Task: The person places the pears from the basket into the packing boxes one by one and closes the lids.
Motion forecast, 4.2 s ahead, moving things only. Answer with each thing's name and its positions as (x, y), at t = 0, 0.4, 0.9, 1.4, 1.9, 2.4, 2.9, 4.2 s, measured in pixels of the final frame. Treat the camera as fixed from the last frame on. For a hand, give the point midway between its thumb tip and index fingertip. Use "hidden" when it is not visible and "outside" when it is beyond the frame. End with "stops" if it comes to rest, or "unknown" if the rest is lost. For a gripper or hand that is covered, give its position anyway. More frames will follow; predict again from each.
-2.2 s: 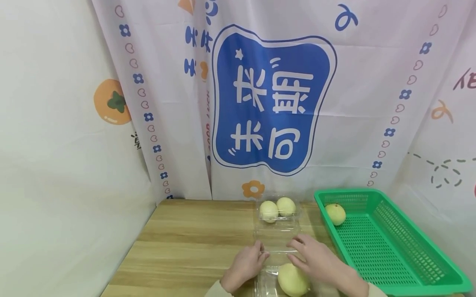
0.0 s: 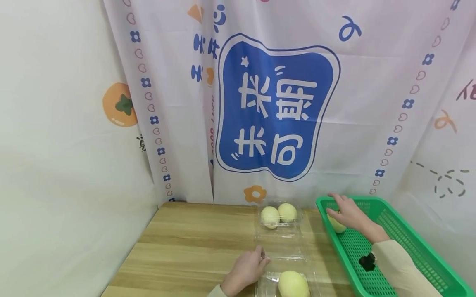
right hand: (320, 201) (322, 207) (323, 210) (324, 210) (322, 213) (320, 215) (323, 214) (334, 207)

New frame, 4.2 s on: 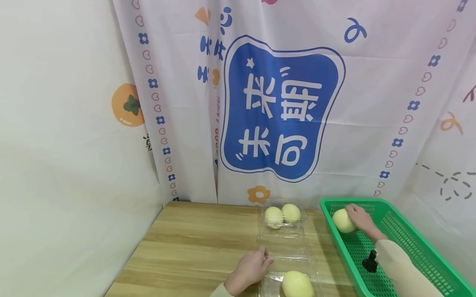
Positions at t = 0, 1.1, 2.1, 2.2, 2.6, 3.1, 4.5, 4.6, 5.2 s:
yellow pear: (344, 220) (341, 210) (322, 219) (320, 221) (311, 235) (300, 250) (283, 277) (283, 278) (281, 283)
right hand: (338, 208) (335, 194) (310, 205) (308, 207) (297, 220) (286, 234) (268, 259) (267, 260) (266, 266)

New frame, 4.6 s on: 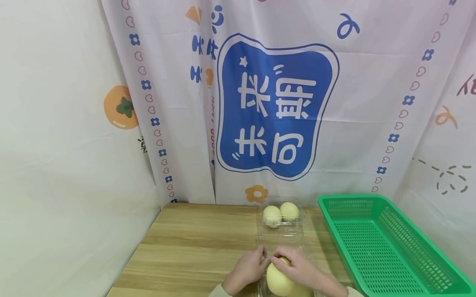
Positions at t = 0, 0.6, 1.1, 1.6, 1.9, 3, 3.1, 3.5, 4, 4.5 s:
yellow pear: (300, 290) (300, 290) (300, 290) (300, 290) (300, 290) (300, 290) (300, 290) (304, 278) (303, 282) (300, 283)
yellow pear: (281, 277) (279, 283) (276, 285) (277, 284) (277, 284) (277, 284) (277, 284) (275, 286) (275, 289) (271, 288)
right hand: (265, 261) (263, 266) (261, 269) (270, 262) (275, 261) (302, 246) (302, 246) (302, 250) (300, 257) (301, 256)

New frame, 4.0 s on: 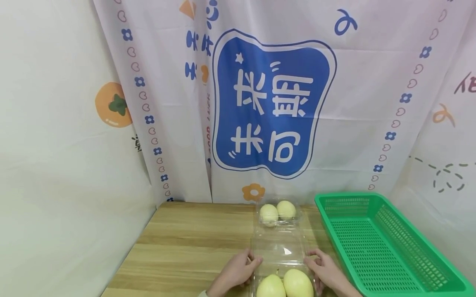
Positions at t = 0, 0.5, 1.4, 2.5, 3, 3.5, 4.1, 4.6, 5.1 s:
yellow pear: (298, 285) (295, 284) (293, 277) (293, 271) (292, 270) (292, 270) (292, 270) (290, 267) (289, 261)
yellow pear: (271, 289) (267, 288) (266, 283) (267, 278) (267, 278) (267, 278) (267, 278) (264, 274) (264, 265)
left hand: (253, 261) (252, 258) (250, 252) (247, 241) (248, 247) (249, 247) (249, 250) (246, 247) (244, 246)

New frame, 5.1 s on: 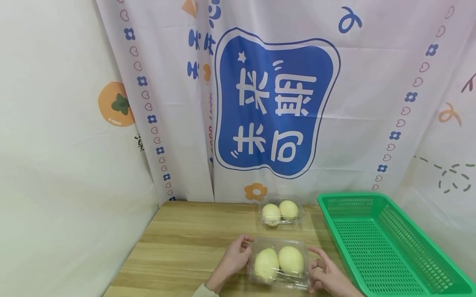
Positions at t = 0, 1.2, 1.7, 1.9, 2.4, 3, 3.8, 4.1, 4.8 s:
left hand: (247, 246) (248, 252) (248, 253) (248, 253) (248, 254) (248, 254) (250, 252) (247, 250) (236, 229)
right hand: (302, 258) (303, 259) (302, 261) (303, 261) (303, 262) (303, 262) (303, 261) (303, 254) (302, 236)

